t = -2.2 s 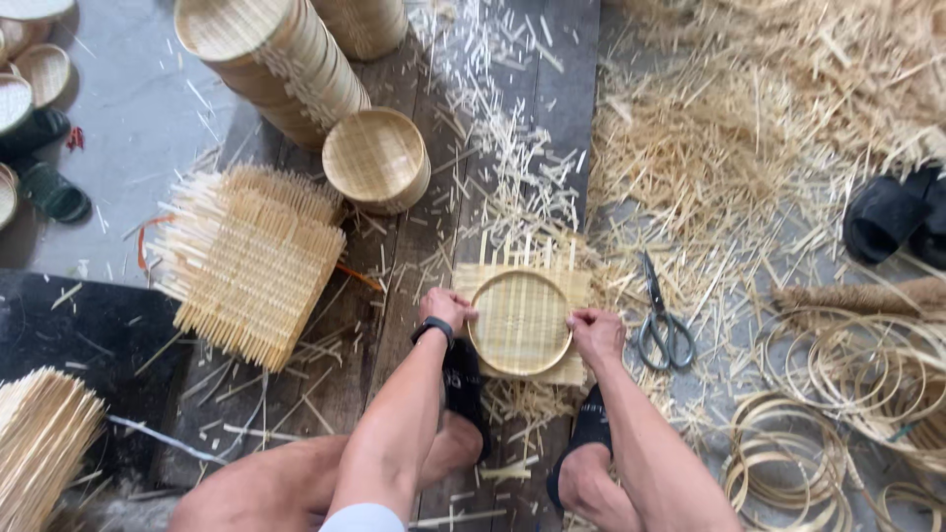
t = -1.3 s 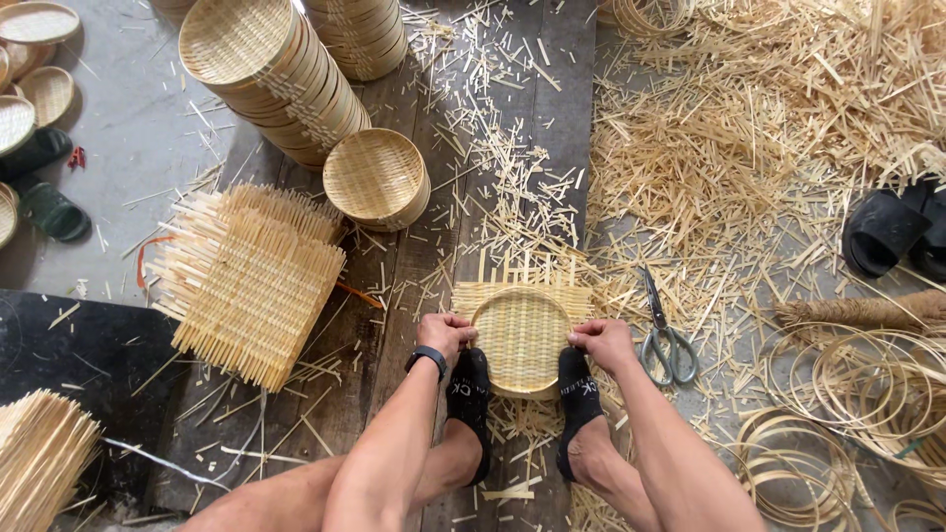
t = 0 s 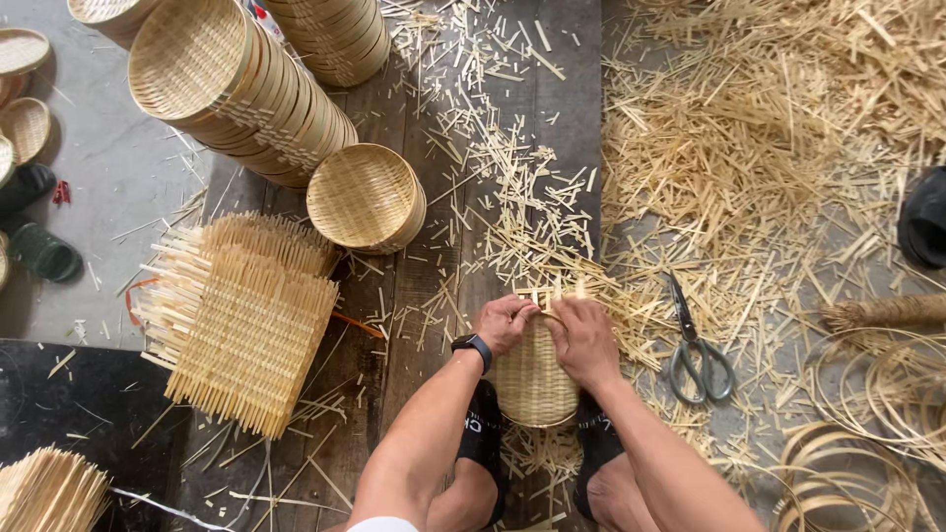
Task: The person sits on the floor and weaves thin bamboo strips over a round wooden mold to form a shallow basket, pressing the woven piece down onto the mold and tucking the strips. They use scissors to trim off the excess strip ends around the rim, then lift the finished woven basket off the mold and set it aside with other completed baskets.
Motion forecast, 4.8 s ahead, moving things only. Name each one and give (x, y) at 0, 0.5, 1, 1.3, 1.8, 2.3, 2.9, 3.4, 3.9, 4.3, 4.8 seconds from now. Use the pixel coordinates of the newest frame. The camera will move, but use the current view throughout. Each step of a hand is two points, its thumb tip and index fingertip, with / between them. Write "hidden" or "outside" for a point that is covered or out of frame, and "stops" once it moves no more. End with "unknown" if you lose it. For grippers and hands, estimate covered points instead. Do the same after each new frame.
woven bamboo basket piece: (535, 369) (535, 365) (544, 380) (541, 381) (549, 380) (547, 383) (547, 384) (544, 389) stops
round wooden mold: hidden hidden (538, 361) (533, 375) (544, 378) (542, 382) (542, 383) (540, 389) stops
large metal scissors: (692, 343) (692, 343) (692, 343) (685, 344) (689, 400) (622, 382) (633, 386) (627, 377) (622, 376) (614, 369) (603, 365)
left hand: (538, 305)/(538, 301) (537, 317)/(522, 303) (551, 420)/(556, 407) (537, 418)/(530, 386) (570, 413)/(557, 351) (576, 406)/(532, 346) (568, 416)/(545, 343) (556, 427)/(559, 353) (572, 410)/(535, 353) (560, 422)/(558, 357) (547, 432)/(572, 372)
right hand: (550, 325)/(559, 310) (569, 308)/(567, 309) (733, 393)/(737, 399) (671, 380)/(702, 361) (656, 421)/(677, 431) (624, 406)/(654, 386) (645, 394)/(661, 391) (639, 396)/(668, 381) (637, 404)/(662, 381) (627, 394)/(652, 374) (623, 387)/(640, 366)

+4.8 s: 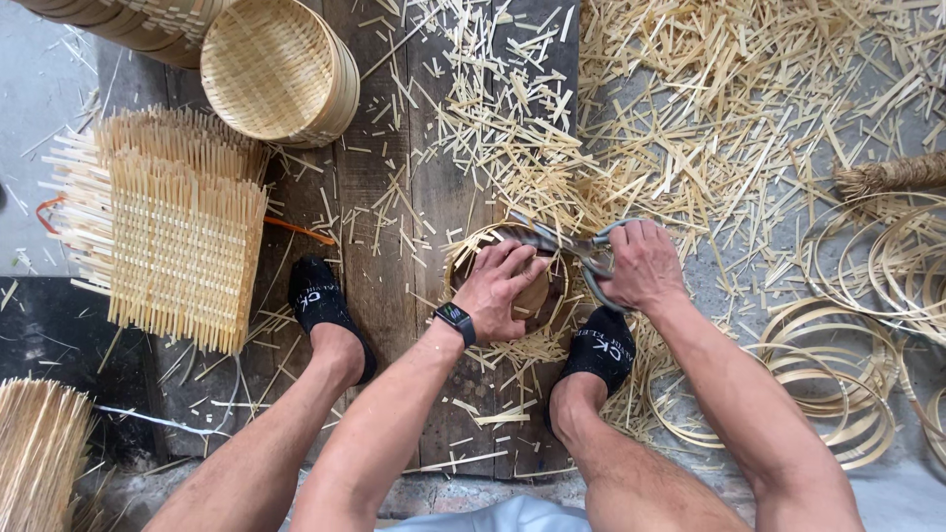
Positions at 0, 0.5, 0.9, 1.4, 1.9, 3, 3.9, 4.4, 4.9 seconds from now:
woven bamboo basket piece: (511, 279) (508, 278) (507, 274) (504, 273) (507, 276) (515, 290) (529, 294) (536, 298) (528, 292)
round wooden mold: (511, 278) (510, 277) (506, 273) (504, 272) (505, 276) (509, 291) (526, 299) stops
large metal scissors: (582, 248) (581, 245) (579, 241) (585, 252) (596, 257) (579, 250) (697, 233) stops
left hand: (519, 322)/(545, 258) (542, 307)/(507, 236) (528, 319)/(527, 245) (534, 309)/(524, 248) (538, 308)/(516, 239) (503, 340)/(550, 295) (501, 223)/(495, 237) (517, 238)/(507, 236) (486, 299)/(481, 290)
right hand: (605, 270)/(625, 246) (609, 259)/(623, 243) (602, 260)/(621, 245) (615, 260)/(630, 264) (621, 264)/(632, 255) (608, 254)/(620, 249) (563, 274)/(569, 264) (567, 275)/(573, 271) (576, 299)/(573, 296)

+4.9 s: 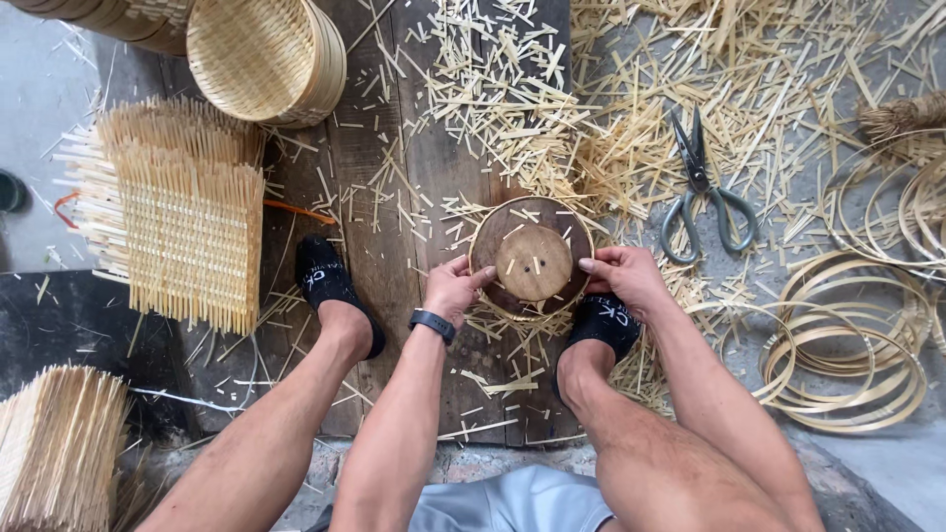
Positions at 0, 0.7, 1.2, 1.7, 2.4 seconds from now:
woven bamboo basket piece: (531, 257) (530, 247) (538, 230) (462, 221) outside
round wooden mold: (532, 259) (530, 247) (566, 242) (560, 251) (626, 233)
left hand: (492, 269)/(487, 260) (509, 281)/(512, 286) (536, 248)/(508, 215) (402, 196)/(431, 217) (483, 191)/(477, 166)
right hand: (584, 263)/(582, 261) (576, 271)/(575, 275) (535, 253)/(550, 229) (591, 270)/(569, 227) (656, 251)/(630, 219)

